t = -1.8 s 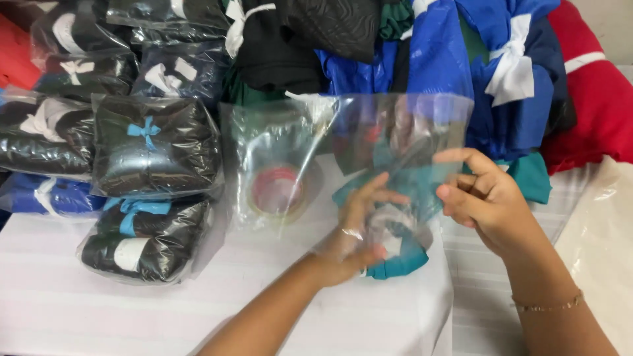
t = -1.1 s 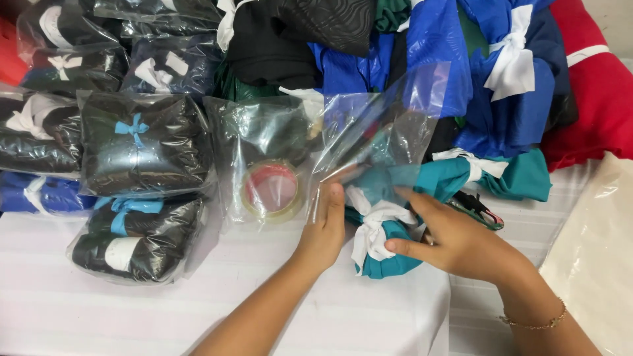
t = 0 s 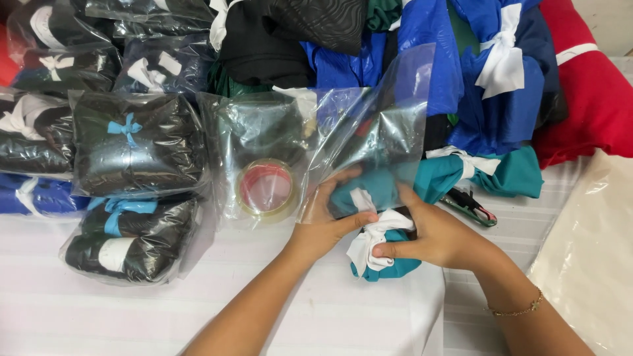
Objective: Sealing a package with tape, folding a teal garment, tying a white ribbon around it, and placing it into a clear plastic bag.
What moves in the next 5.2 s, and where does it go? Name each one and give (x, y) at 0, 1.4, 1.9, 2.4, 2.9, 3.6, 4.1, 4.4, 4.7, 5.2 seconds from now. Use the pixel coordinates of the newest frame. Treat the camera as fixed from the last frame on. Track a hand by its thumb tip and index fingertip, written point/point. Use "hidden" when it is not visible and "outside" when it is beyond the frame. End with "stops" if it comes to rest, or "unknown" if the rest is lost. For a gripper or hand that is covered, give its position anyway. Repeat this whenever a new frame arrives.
clear plastic bag: (324, 145) (325, 145) (328, 151) (326, 148) (335, 161) (331, 165) (328, 166) (328, 170) (328, 170) (324, 174)
teal garment bundle with white ribbon: (376, 222) (372, 207) (374, 210) (375, 204) (395, 211) (385, 218) (378, 217) (375, 216) (376, 216) (372, 211)
left hand: (381, 216)/(360, 170) (372, 239)/(345, 186) (391, 238)/(358, 177) (386, 243)/(353, 182) (391, 250)/(365, 177) (372, 194)/(348, 176) (375, 199)/(355, 178) (368, 193)/(343, 179) (366, 190)/(349, 179) (357, 194)/(345, 180)
right hand: (368, 254)/(391, 188) (372, 242)/(394, 179) (377, 247)/(395, 166) (372, 245)/(393, 171) (406, 238)/(412, 157) (384, 262)/(385, 165) (379, 260)/(379, 163) (384, 253)/(387, 172) (386, 257)/(381, 193) (389, 250)/(388, 176)

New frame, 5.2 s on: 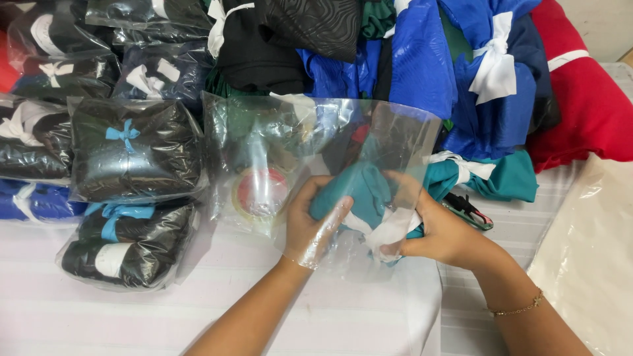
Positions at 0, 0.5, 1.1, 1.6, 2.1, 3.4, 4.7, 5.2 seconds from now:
clear plastic bag: (320, 178) (319, 185) (319, 188) (319, 193) stops
left hand: (353, 197)/(341, 184) (348, 197)/(337, 183) (347, 190)/(342, 169) (352, 190)/(348, 170) (358, 200)/(356, 176) (358, 199)/(355, 172) (357, 193)/(345, 173) (355, 200)/(339, 179)
right hand: (386, 254)/(384, 179) (382, 255)/(383, 166) (386, 256)/(380, 180) (380, 261)/(374, 183) (378, 267)/(375, 177) (374, 265)/(379, 165) (377, 260)/(360, 217) (378, 260)/(362, 215)

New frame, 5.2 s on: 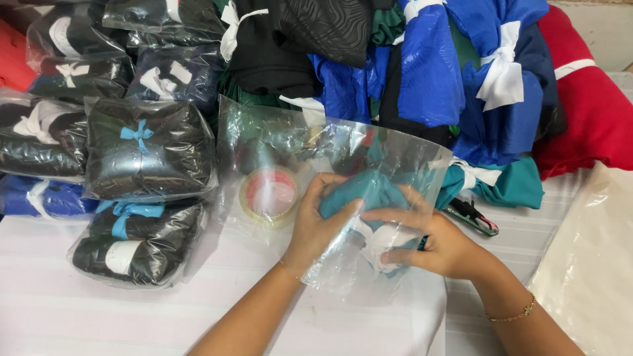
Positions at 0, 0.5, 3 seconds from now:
clear plastic bag: (328, 197) (328, 198) (333, 223)
teal garment bundle with white ribbon: (374, 221) (376, 223) (399, 191)
left hand: (362, 203)/(346, 182) (365, 206)/(347, 183) outside/(510, 352)
right hand: (384, 262)/(369, 218) (382, 265)/(365, 216) (405, 219)/(399, 177)

